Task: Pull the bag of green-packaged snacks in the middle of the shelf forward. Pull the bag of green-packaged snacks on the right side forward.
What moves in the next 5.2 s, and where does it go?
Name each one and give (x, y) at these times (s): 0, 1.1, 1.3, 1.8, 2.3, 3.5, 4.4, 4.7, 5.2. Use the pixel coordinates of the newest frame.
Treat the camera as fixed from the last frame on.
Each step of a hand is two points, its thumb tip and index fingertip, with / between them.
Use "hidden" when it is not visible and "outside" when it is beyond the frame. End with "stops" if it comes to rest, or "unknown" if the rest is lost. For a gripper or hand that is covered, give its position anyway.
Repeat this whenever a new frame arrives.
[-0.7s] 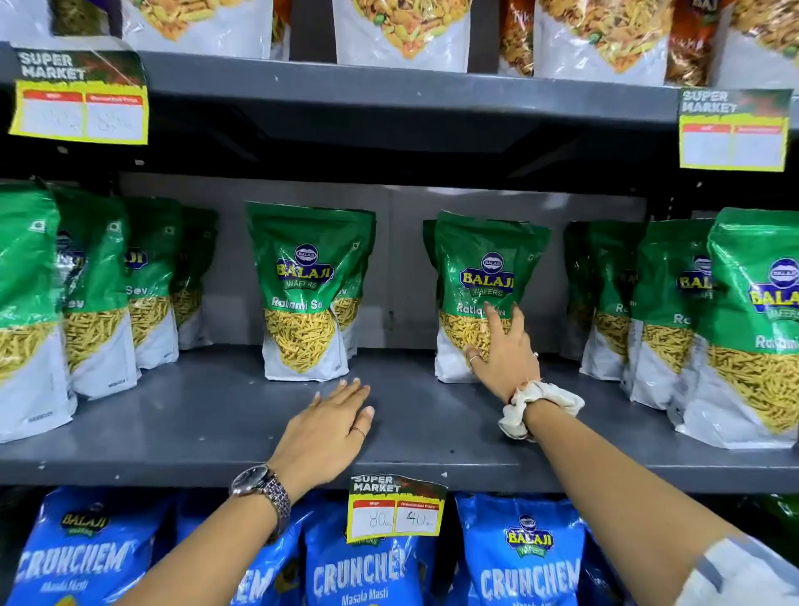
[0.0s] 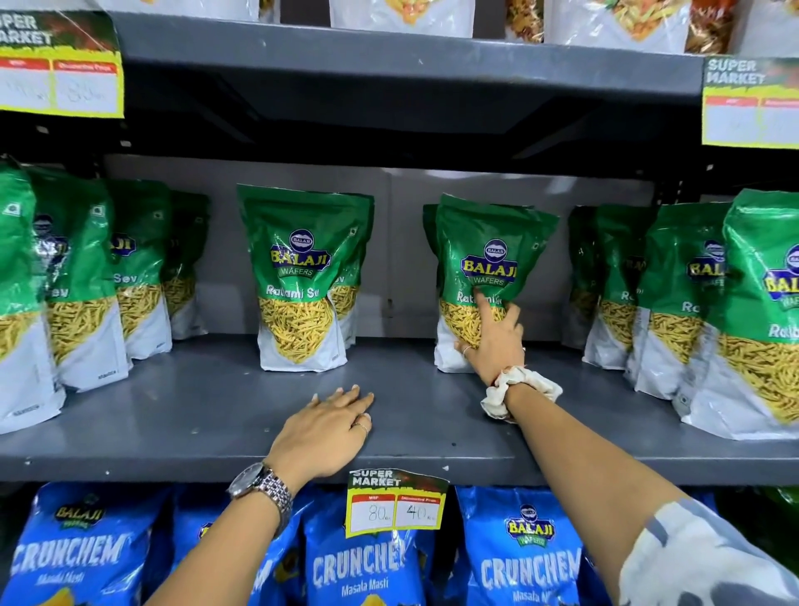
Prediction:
green Balaji Ratlami Sev bag: (488, 285) (540, 308) (544, 308) (541, 308) stops
green Balaji Ratlami Sev bag: (301, 279) (301, 279) (301, 279) (301, 279) (301, 279) (285, 284) (225, 308) (219, 307) (226, 307)
left hand: (367, 411)/(374, 386) (371, 414)/(372, 390) (371, 414)/(372, 391) (347, 405)/(347, 393) (165, 400)/(172, 398) (152, 408)/(175, 389) stops
right hand: (460, 343)/(477, 291) (502, 394)/(532, 314) (505, 395)/(535, 314) (493, 377)/(523, 315) (331, 361)/(353, 302) (267, 340)/(282, 268) (195, 393)/(215, 291) (188, 394)/(213, 298) (155, 440)/(282, 394)

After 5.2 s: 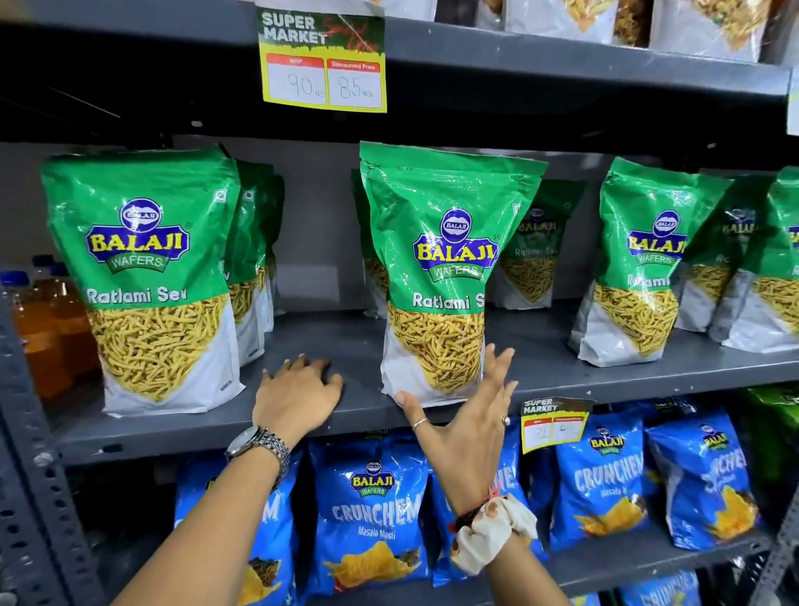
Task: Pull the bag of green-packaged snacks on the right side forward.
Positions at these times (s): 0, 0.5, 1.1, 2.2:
right hand: (397, 390)/(500, 342) (391, 379)/(471, 335) (390, 372)/(464, 337) (385, 373)/(458, 339)

